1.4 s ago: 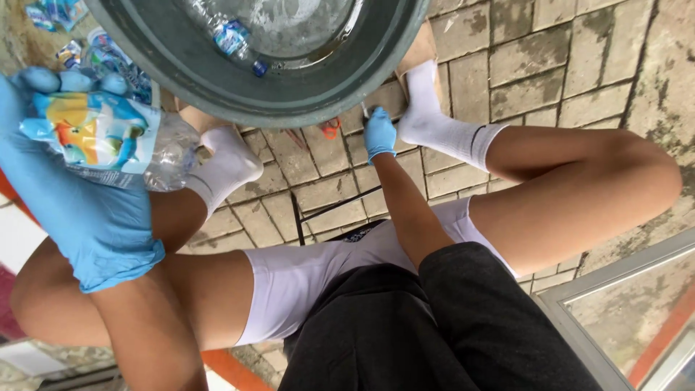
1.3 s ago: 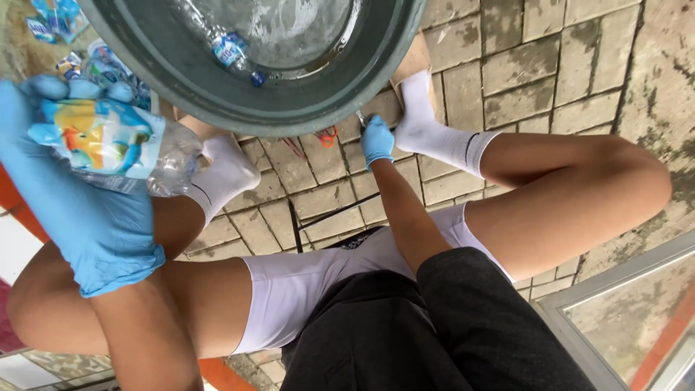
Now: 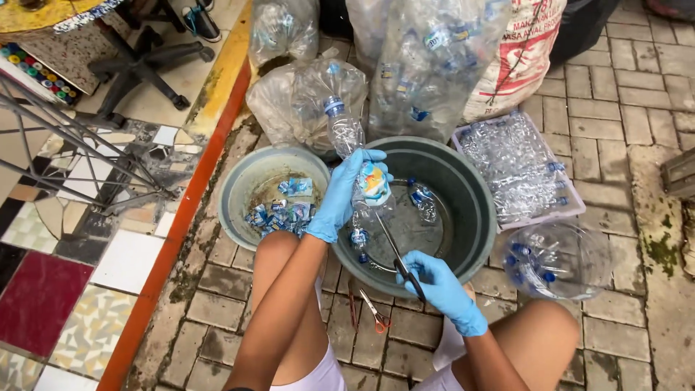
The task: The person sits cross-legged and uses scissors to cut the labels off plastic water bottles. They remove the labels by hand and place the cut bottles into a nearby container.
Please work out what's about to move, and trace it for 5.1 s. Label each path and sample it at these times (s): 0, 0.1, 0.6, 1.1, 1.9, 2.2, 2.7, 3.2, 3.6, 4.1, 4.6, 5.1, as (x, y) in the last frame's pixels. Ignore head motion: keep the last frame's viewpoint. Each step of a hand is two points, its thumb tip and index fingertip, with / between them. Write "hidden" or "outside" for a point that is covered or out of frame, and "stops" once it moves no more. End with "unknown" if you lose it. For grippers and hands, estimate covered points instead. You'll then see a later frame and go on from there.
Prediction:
clear plastic bottle with blue cap: (356, 161) (356, 167) (364, 168) (375, 173) (374, 163) (375, 162) (372, 162) (373, 161) (373, 165) (372, 165) (381, 169) (384, 173)
colorful blue bottle label: (372, 182) (376, 190) (382, 189) (393, 193) (398, 188) (396, 185) (394, 186) (395, 188) (395, 192) (394, 193) (401, 198) (403, 200)
black-handled scissors: (399, 258) (401, 265) (401, 254) (401, 242) (402, 239) (400, 236) (399, 238) (402, 239) stops
left hand: (359, 154)/(381, 155) (363, 159)/(383, 161) (371, 160)/(387, 162) (385, 167)/(401, 179) (369, 158)/(399, 169) (365, 156)/(399, 169) (363, 159)/(396, 170) (365, 162)/(397, 171) (370, 164)/(395, 170) (366, 165)/(393, 171) (376, 171)/(402, 177) (382, 175)/(407, 180)
right hand: (403, 286)/(400, 271) (396, 285)/(400, 278) (399, 276)/(404, 275) (400, 261)/(401, 260) (399, 258)/(400, 257) (396, 257)/(397, 255) (394, 258)/(399, 260) (396, 260)/(401, 261) (396, 259)/(401, 260) stops

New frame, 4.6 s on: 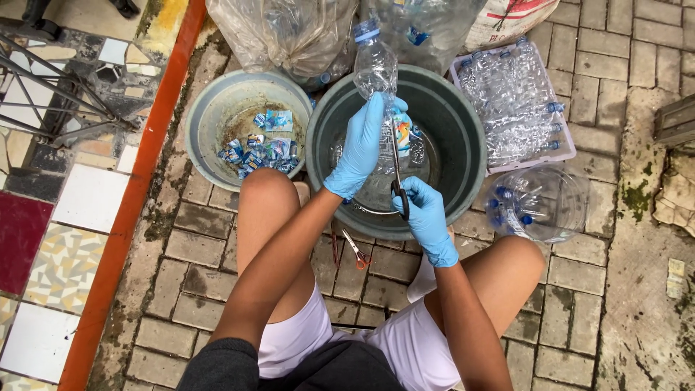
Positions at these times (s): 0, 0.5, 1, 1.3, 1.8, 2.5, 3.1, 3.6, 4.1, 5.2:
clear plastic bottle with blue cap: (380, 96) (384, 100) (387, 104) (370, 100) (306, 84) (313, 95) (261, 96) (193, 124) (179, 111) (155, 111)
colorful blue bottle label: (401, 131) (404, 134) (406, 140) (392, 135) (333, 110) (338, 121) (291, 117) (224, 119) (245, 149) (243, 131)
black-handled scissors: (397, 178) (399, 177) (400, 176) (398, 195) (391, 274) (391, 260) stops
left hand: (375, 97)/(402, 107) (382, 102)/(409, 111) (384, 106)/(412, 118) (361, 96)/(397, 110) (294, 79)/(330, 87) (303, 91)/(337, 101) (259, 98)/(290, 98) (180, 112)/(204, 105) (152, 96)/(185, 77) (132, 93)/(143, 81)
right hand: (390, 196)/(396, 198) (391, 195)/(397, 197) (394, 195)/(398, 197) (388, 221)/(393, 217) (394, 277)/(393, 275) (390, 268)/(393, 268) (298, 129)/(306, 110) (236, 112)/(236, 121) (234, 136)/(240, 139) (254, 125)/(258, 141)

